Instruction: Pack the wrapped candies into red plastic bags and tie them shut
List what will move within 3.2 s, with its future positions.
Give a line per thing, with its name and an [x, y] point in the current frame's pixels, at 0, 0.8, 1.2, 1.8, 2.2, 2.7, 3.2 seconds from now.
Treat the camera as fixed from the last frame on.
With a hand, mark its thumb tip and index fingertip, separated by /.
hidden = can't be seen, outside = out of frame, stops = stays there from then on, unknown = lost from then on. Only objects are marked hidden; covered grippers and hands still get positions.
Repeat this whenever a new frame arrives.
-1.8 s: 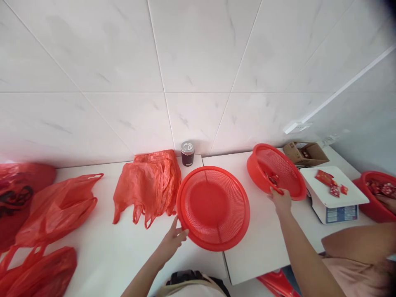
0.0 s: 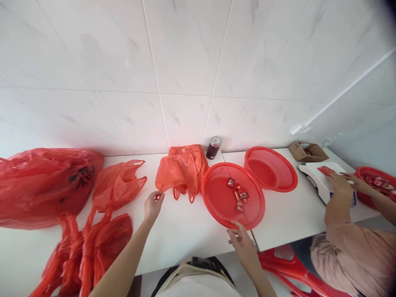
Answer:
empty red plastic bag: [175, 175] [166, 229] [171, 226] [172, 214] [184, 231] [190, 223] [193, 218]
left hand: [163, 193]/[162, 195] [119, 239]/[111, 237] [173, 233]/[175, 230] [130, 244]/[145, 231] [156, 244]/[163, 219] [167, 236]/[165, 213] [173, 239]/[164, 212]
right hand: [230, 230]/[231, 223] [196, 235]/[195, 227] [190, 249]/[182, 216] [202, 231]/[200, 202] [201, 225]/[196, 205] [233, 193]/[232, 177] [233, 185]/[232, 182]

